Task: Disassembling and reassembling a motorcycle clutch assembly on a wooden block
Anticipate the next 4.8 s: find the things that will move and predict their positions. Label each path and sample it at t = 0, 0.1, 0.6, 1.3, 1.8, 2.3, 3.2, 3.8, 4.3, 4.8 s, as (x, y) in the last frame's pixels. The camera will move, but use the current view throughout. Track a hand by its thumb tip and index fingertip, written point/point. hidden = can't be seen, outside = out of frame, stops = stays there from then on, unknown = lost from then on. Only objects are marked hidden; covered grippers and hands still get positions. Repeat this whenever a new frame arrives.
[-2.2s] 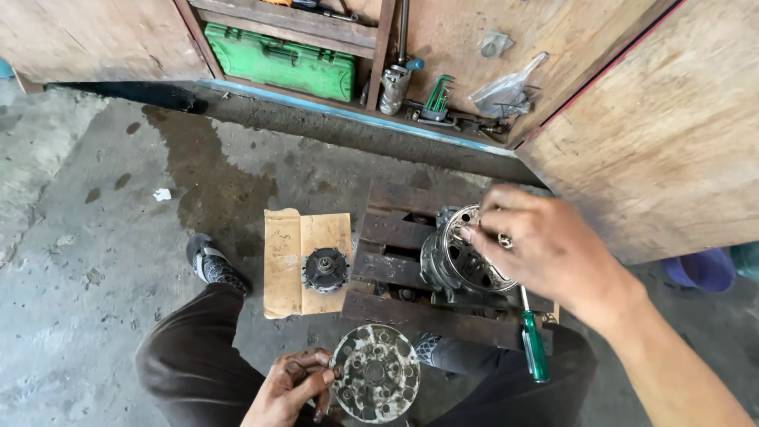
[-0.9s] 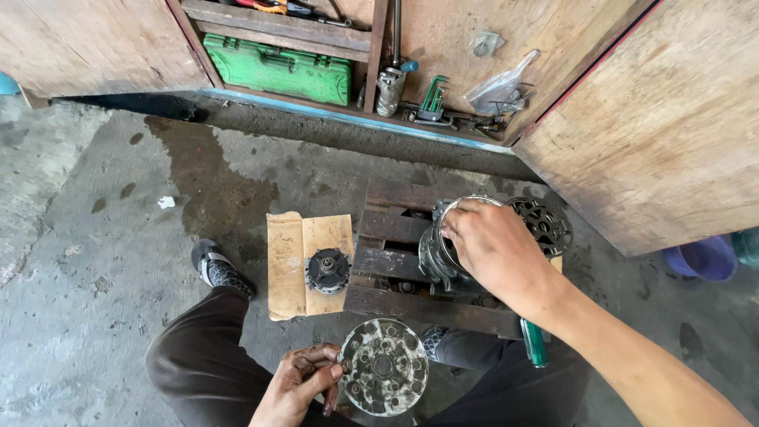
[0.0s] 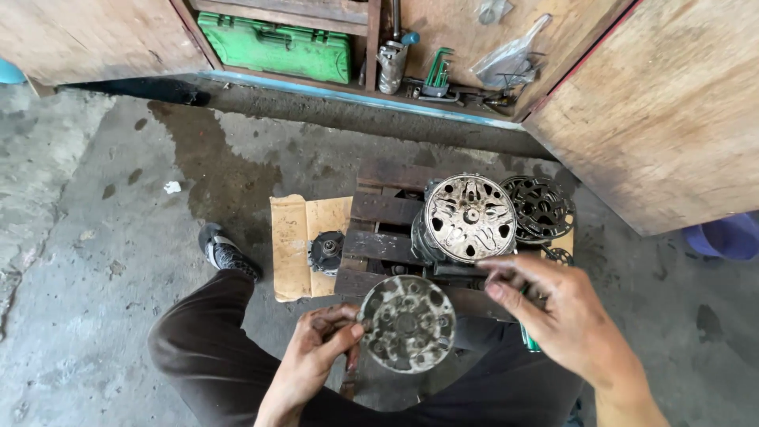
dark oily perforated metal plate: (407, 324) (418, 315) (441, 300) (459, 261) (467, 251) (488, 274) (470, 227) (470, 226) (469, 226) (480, 212)
left hand: (361, 330)/(374, 328) (372, 323)/(382, 321) (395, 306)/(406, 301) (415, 268)/(415, 257) (424, 272)/(421, 246) (446, 296)/(444, 281) (435, 258)/(424, 241) (426, 233)/(427, 215) (425, 232)/(429, 212) (426, 214)/(435, 203)
right hand: (490, 294)/(479, 263) (481, 310)/(468, 281) (490, 305)/(481, 284) (503, 279)/(503, 246) (510, 270)/(511, 238) (532, 292)/(533, 262) (512, 235)/(509, 205) (506, 254)/(510, 206) (507, 257)/(511, 211) (529, 226)/(527, 204)

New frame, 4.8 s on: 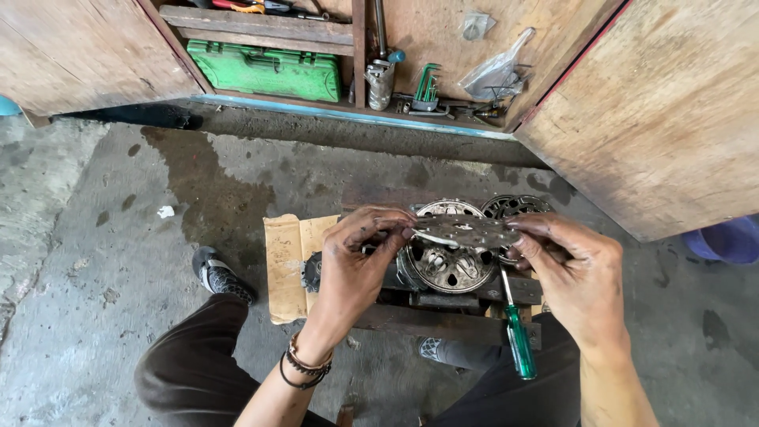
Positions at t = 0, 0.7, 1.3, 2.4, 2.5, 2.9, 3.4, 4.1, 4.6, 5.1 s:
dark oily perforated metal plate: (464, 230) (467, 230) (470, 225) (461, 257) (461, 260) (408, 229) (388, 242) (431, 257) (448, 262) (446, 267)
left hand: (407, 234)/(415, 223) (413, 233)/(419, 222) (421, 242)/(422, 220) (409, 230)/(426, 227) (418, 236)/(430, 226) (366, 219)/(368, 210) (349, 257)/(344, 241) (406, 289)/(394, 262) (439, 300)/(427, 268) (438, 303)/(430, 273)
right hand: (516, 243)/(513, 220) (518, 243)/(517, 222) (519, 239)/(523, 214) (500, 225)/(484, 210) (493, 223)/(474, 214) (486, 208)/(476, 184) (447, 289)/(446, 271) (486, 268)/(485, 252) (472, 270)/(471, 256) (473, 281)/(474, 266)

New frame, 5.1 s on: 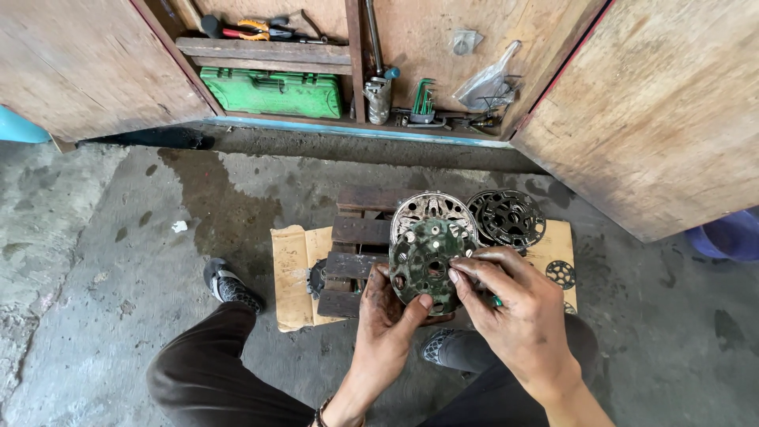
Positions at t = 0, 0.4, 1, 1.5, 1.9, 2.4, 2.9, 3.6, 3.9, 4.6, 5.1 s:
dark oily perforated metal plate: (434, 267) (435, 270) (436, 274) (432, 276) (435, 277) (435, 278) (436, 279) (434, 278) (434, 274) (437, 281) (443, 286)
left hand: (427, 300)/(420, 272) (426, 298)/(421, 273) (419, 294)/(411, 277) (414, 294)/(406, 285) (417, 295)/(409, 288) (418, 296)/(407, 287) (418, 296)/(405, 286) (419, 295)/(410, 287) stops
right hand: (458, 278)/(458, 263) (457, 276)/(455, 264) (463, 282)/(466, 269) (468, 288)/(470, 276) (464, 290)/(466, 278) (468, 303)/(464, 286) (474, 270)/(463, 260) (491, 278)/(486, 259) (452, 319)/(437, 297) (457, 298)/(459, 290) (460, 290)/(466, 255)

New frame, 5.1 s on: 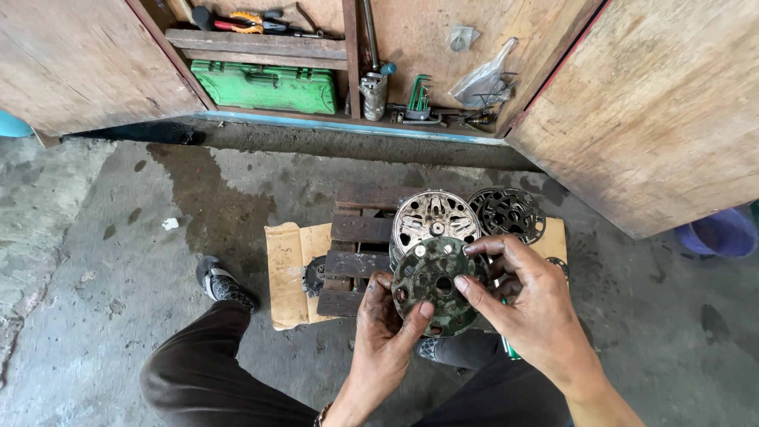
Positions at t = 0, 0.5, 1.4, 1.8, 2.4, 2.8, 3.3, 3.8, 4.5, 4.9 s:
dark oily perforated metal plate: (442, 286) (441, 291) (453, 297) (451, 300) (444, 299) (445, 300) (437, 301) (436, 301) (435, 290) (431, 259)
left hand: (429, 309)/(411, 289) (431, 308)/(410, 292) (426, 303)/(415, 320) (423, 303)/(409, 323) (418, 301)/(413, 315) (417, 302)/(414, 315) (416, 304)/(408, 323) (416, 306)/(407, 327) (413, 298)/(405, 312) (410, 270)/(414, 273)
right hand: (459, 290)/(466, 255) (459, 293)/(473, 261) (468, 298)/(475, 252) (465, 305)/(471, 259) (477, 301)/(468, 258) (470, 302)/(468, 258) (468, 315)/(471, 287) (469, 312)/(471, 288) (455, 315)/(453, 285) (452, 284)/(440, 264)

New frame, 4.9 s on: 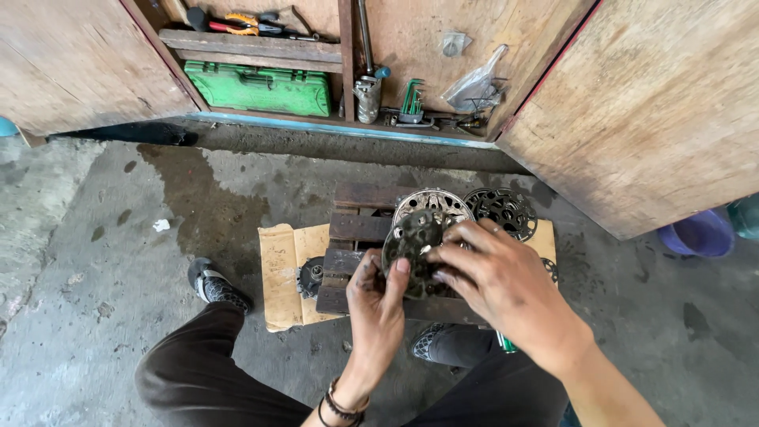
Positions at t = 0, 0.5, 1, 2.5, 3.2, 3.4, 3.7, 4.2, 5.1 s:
dark oily perforated metal plate: (427, 253) (424, 236) (420, 239) (416, 245) (419, 250) (420, 252) (422, 255) stops
left hand: (406, 264)/(410, 267) (400, 245)/(402, 253) (398, 250)/(396, 263) (396, 254)/(395, 265) (400, 258)/(392, 272) (400, 259)/(397, 272) (402, 261)/(394, 277) (403, 262)/(393, 279) (406, 265)/(395, 285)
right hand: (447, 277)/(435, 258) (439, 258)/(441, 244) (431, 259)/(432, 255) (436, 269)/(419, 255) (446, 266)/(441, 245) (446, 266)/(443, 247) (453, 261)/(447, 246) (452, 256)/(450, 245) (454, 260)/(462, 217)

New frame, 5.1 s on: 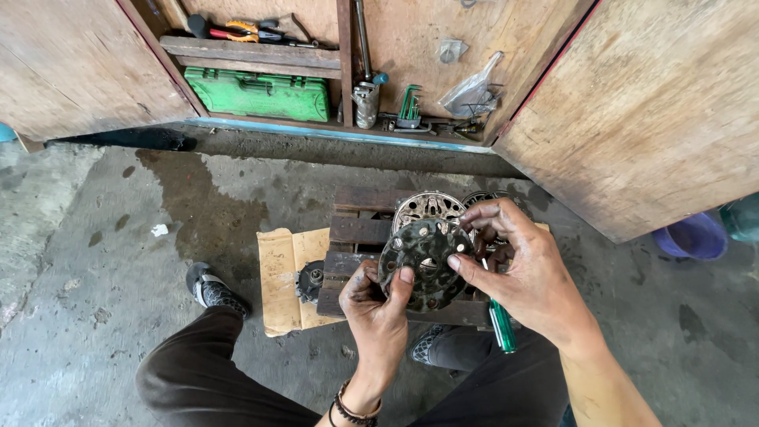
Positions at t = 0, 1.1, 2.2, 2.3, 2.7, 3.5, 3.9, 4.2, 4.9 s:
dark oily perforated metal plate: (427, 264) (434, 271) (449, 233) (441, 210) (442, 197) (437, 220) (440, 220) (439, 223) (439, 234)
left hand: (407, 271)/(397, 292) (415, 278)/(406, 295) (417, 245)/(418, 250) (409, 219)/(408, 215) (418, 200)/(398, 221) (395, 219)/(392, 244) (396, 225)/(402, 236) (397, 230)/(399, 236) (398, 238)/(394, 247)
right hand: (455, 267)/(463, 224) (442, 273)/(441, 233) (451, 237)/(445, 203) (452, 209)/(444, 174) (441, 191)/(440, 161) (440, 209)/(437, 182) (445, 213)/(443, 199) (457, 215)/(460, 204) (447, 228)/(455, 199)

